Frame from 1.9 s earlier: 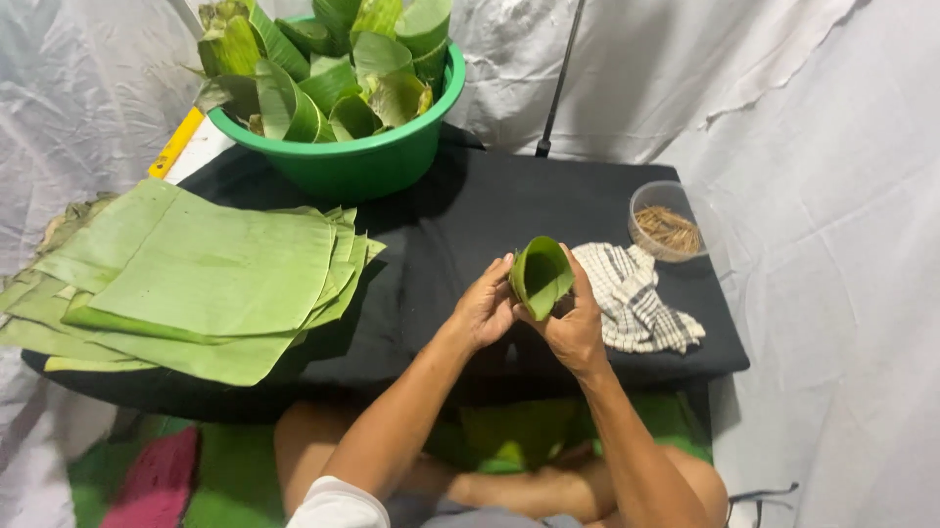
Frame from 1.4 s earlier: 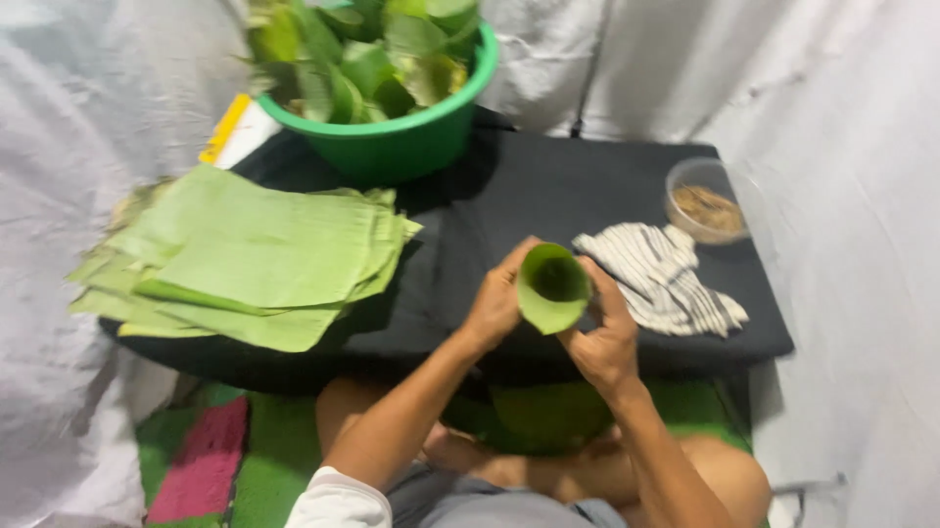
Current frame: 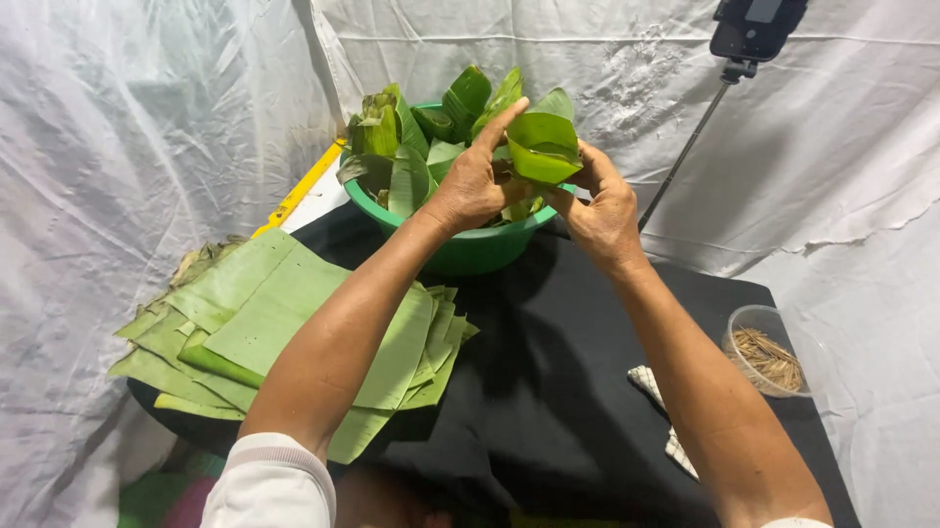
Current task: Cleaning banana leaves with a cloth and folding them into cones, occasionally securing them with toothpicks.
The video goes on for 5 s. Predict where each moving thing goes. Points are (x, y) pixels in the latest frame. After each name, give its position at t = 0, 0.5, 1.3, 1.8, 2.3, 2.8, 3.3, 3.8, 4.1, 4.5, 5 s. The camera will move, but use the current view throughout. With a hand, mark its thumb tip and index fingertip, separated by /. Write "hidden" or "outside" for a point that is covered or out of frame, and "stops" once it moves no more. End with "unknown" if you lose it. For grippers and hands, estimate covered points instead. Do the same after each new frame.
banana leaf cone: (543, 150) (526, 176) (532, 183) stops
rectangular banana leaf sheet: (316, 323) (316, 323) (316, 323) (346, 329) (338, 330) (362, 342) (585, 375) (628, 395) (651, 409) (695, 425) (756, 435)
white checkered cloth: (664, 415) (664, 415) (664, 415) (664, 415) (664, 415) (664, 415) (664, 415) (739, 418) (781, 416) (721, 386) (650, 391)
left hand: (535, 194)/(526, 102) (493, 191)/(504, 154) (370, 267)/(371, 237) (288, 306)/(262, 270) (256, 286)/(255, 282) (273, 295)/(270, 289) (486, 339)/(495, 307) (512, 357)/(513, 335) (519, 365)/(518, 341) (575, 386)/(567, 354) (564, 387)/(557, 356)
right hand: (540, 197)/(562, 141) (536, 201)/(558, 160) (453, 315)/(457, 291) (437, 340)/(455, 311) (438, 341)/(451, 322) (466, 338)/(468, 319) (649, 361)/(655, 343) (699, 411)/(705, 388) (790, 415)/(793, 404) (714, 376)/(721, 361) (588, 380)/(591, 354)

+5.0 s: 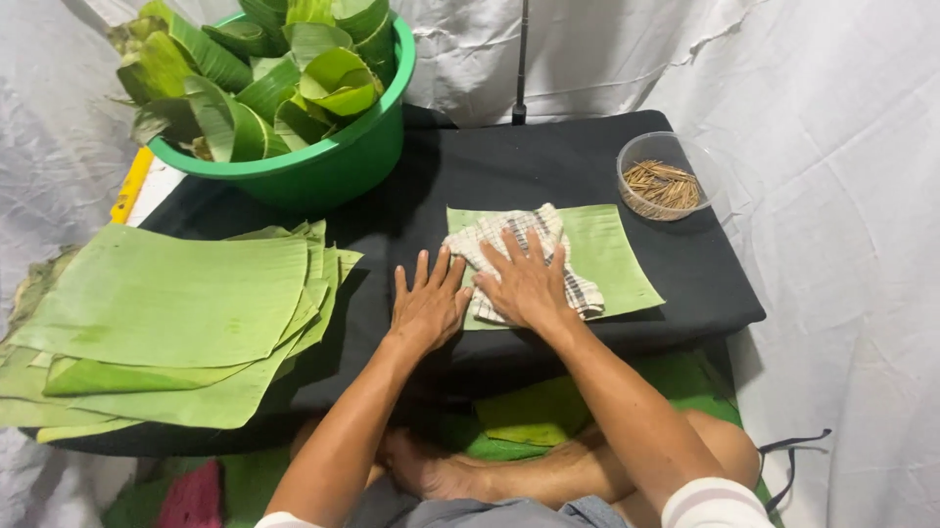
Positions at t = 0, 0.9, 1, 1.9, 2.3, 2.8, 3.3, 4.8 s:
white checkered cloth: (523, 264) (554, 241) (510, 258) (642, 207) (516, 276) (632, 269) (578, 231) (559, 240)
right hand: (482, 274)/(487, 249) (528, 237)/(519, 212) (490, 259)/(484, 235) (661, 222)/(654, 171) (491, 288)/(491, 258) (606, 268)/(612, 243) (572, 233)/(570, 207) (551, 244)/(543, 225)

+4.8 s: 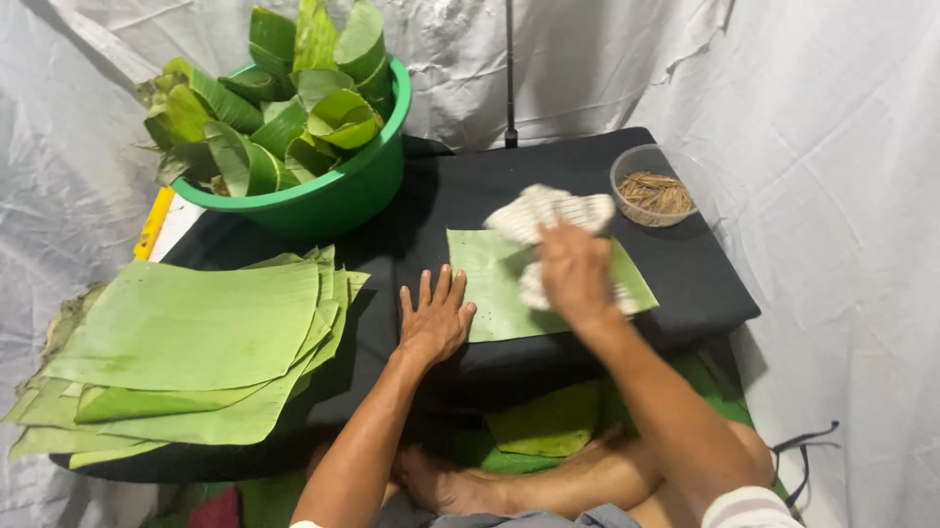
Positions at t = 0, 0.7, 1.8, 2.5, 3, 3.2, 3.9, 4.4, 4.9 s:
rectangular banana leaf sheet: (532, 280) (532, 280) (530, 236) (519, 245) stops
white checkered cloth: (555, 238) (645, 264) (698, 263) (695, 264) (688, 260) (651, 251) (555, 253) (570, 218) (508, 236)
left hand: (469, 304)/(457, 277) (469, 302)/(457, 275) (440, 198)/(438, 186) (445, 298)/(446, 288) (448, 303)/(451, 287) (442, 288)/(444, 272) (443, 299)/(435, 272) stops
right hand: (548, 242)/(539, 225) (640, 261)/(630, 251) (602, 181)/(593, 179) (622, 259)/(619, 249) (711, 253)/(697, 240) (660, 245)/(647, 228) (515, 255)/(520, 234) (571, 210)/(562, 192) (478, 235)/(481, 216)

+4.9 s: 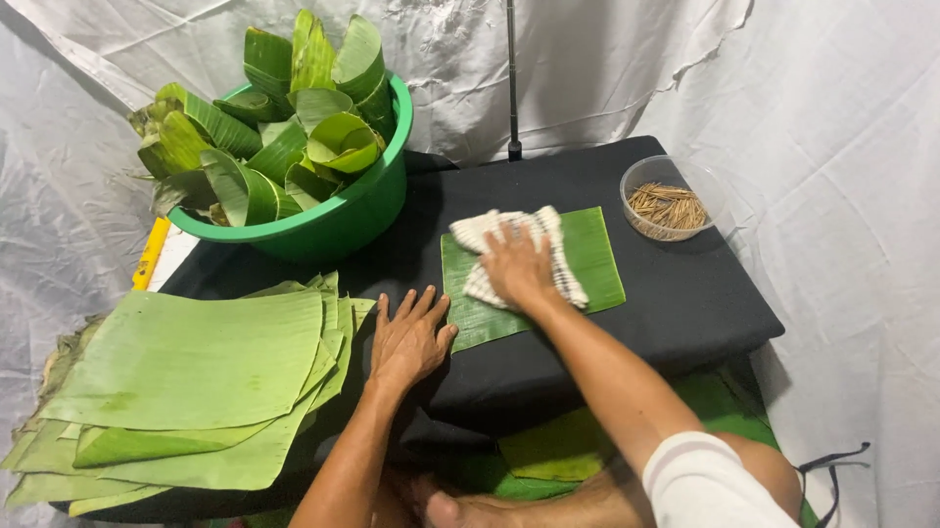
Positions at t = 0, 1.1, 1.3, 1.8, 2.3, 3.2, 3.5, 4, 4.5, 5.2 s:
rectangular banana leaf sheet: (530, 274) (530, 274) (530, 274) (530, 274) (530, 274) (510, 263) (503, 198) (510, 273) (507, 294) (510, 282)
white checkered cloth: (517, 258) (510, 272) (506, 295) (628, 284) (664, 286) (670, 292) stops
left hand: (452, 327)/(442, 299) (450, 326)/(442, 297) (445, 323)/(439, 294) (445, 324)/(438, 296) (448, 307)/(440, 295) (428, 238)/(433, 227) (398, 204)/(411, 196) (427, 298)/(422, 272) (434, 294)/(393, 264) (437, 248)/(430, 205)
right hand: (486, 257)/(488, 236) (473, 273)/(484, 248) (469, 305)/(472, 274) (606, 288)/(606, 260) (609, 256)/(606, 241) (589, 213)/(572, 207) (608, 167)/(594, 172) (585, 314)/(576, 317) (550, 371)/(541, 370) (574, 276)/(586, 249)

